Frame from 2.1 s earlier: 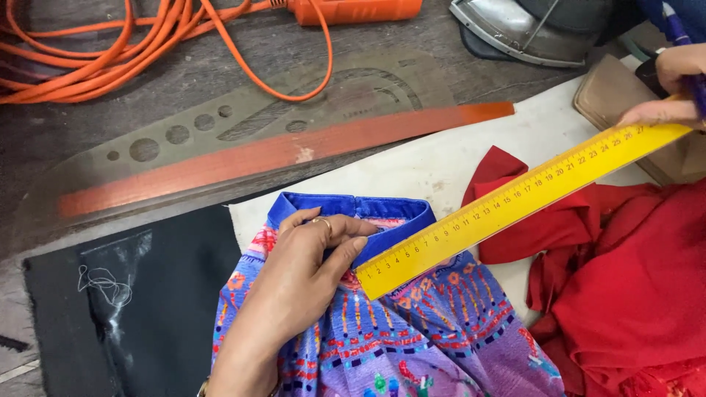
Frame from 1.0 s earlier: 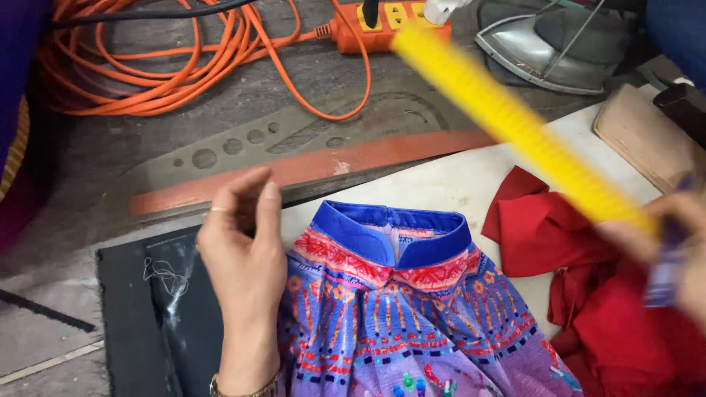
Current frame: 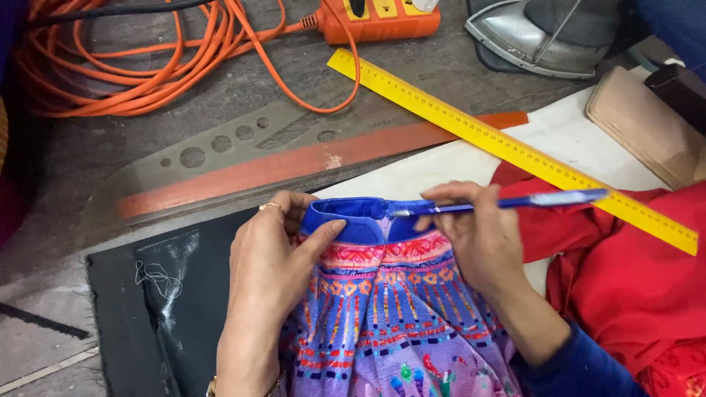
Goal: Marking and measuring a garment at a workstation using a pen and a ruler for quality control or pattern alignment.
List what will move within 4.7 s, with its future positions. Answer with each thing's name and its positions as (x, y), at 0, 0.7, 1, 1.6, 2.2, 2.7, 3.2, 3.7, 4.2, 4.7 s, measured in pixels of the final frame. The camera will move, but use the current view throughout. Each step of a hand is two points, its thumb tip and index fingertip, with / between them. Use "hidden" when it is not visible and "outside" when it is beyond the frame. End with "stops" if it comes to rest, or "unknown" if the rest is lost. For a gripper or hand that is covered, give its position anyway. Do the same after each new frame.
blue ballpoint pen: (502, 203) (530, 218) (507, 206) (473, 223) stops
left hand: (340, 224)/(318, 206) (343, 236)/(342, 208) (340, 238)/(343, 208) (332, 239)/(343, 206) stops
right hand: (491, 185)/(430, 197) (454, 203)/(448, 198) (441, 197)/(431, 190) (409, 229)/(399, 223) stops

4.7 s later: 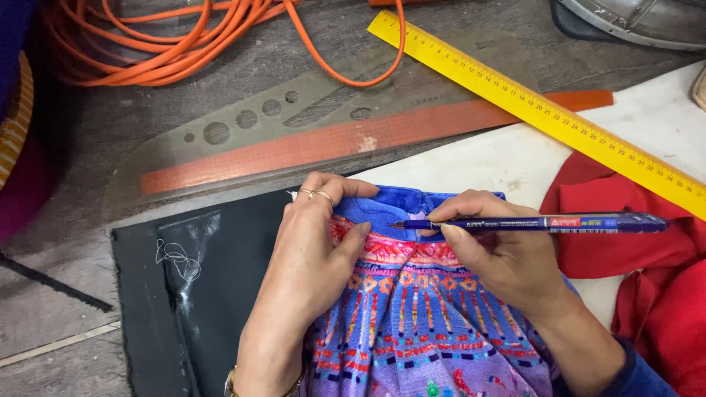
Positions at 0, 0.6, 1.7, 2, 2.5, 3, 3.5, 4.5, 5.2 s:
blue ballpoint pen: (529, 224) (527, 226) (536, 224) (540, 223) (542, 222) (542, 222) (536, 226) (549, 227) (557, 200)
patterned purple garment with blue collar: (425, 309) (426, 310) (430, 310) (430, 310) (432, 308) (431, 308) (430, 309) (432, 311) (430, 284)
left hand: (360, 230)/(377, 195) (361, 231)/(378, 196) (364, 233)/(380, 197) (363, 232)/(380, 197) (362, 232)/(381, 197) (362, 233)/(380, 199) (363, 233)/(380, 199) (365, 235)/(381, 201) (374, 223)/(362, 172)
right hand: (445, 227)/(435, 218) (442, 227)/(431, 216) (453, 227)/(441, 217) (454, 224)/(443, 215) (455, 225)/(445, 218) (454, 228)/(444, 220) (449, 230)/(440, 223) (461, 227)/(451, 218) (548, 179)/(555, 158)

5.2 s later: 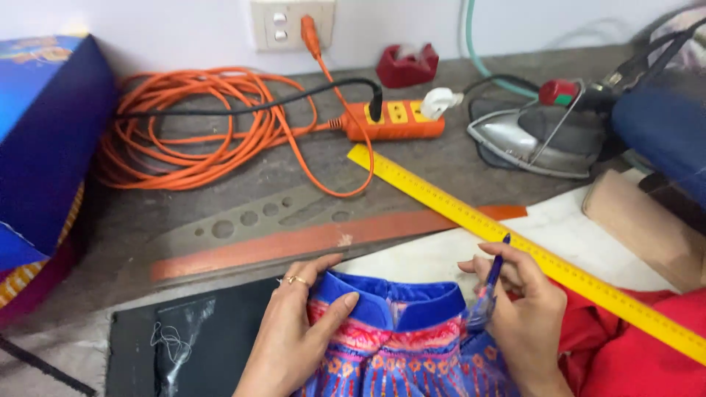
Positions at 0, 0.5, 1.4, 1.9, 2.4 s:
blue ballpoint pen: (491, 281) (499, 274) (480, 243) (458, 240) (489, 275)
patterned purple garment with blue collar: (397, 353) (398, 352) outside outside outside
left hand: (351, 297)/(342, 255) (330, 277)/(330, 257) (317, 265)/(302, 247) outside outside
right hand: (480, 264)/(483, 249) (510, 257)/(498, 242) (483, 256)/(479, 233) (466, 256)/(460, 233) outside

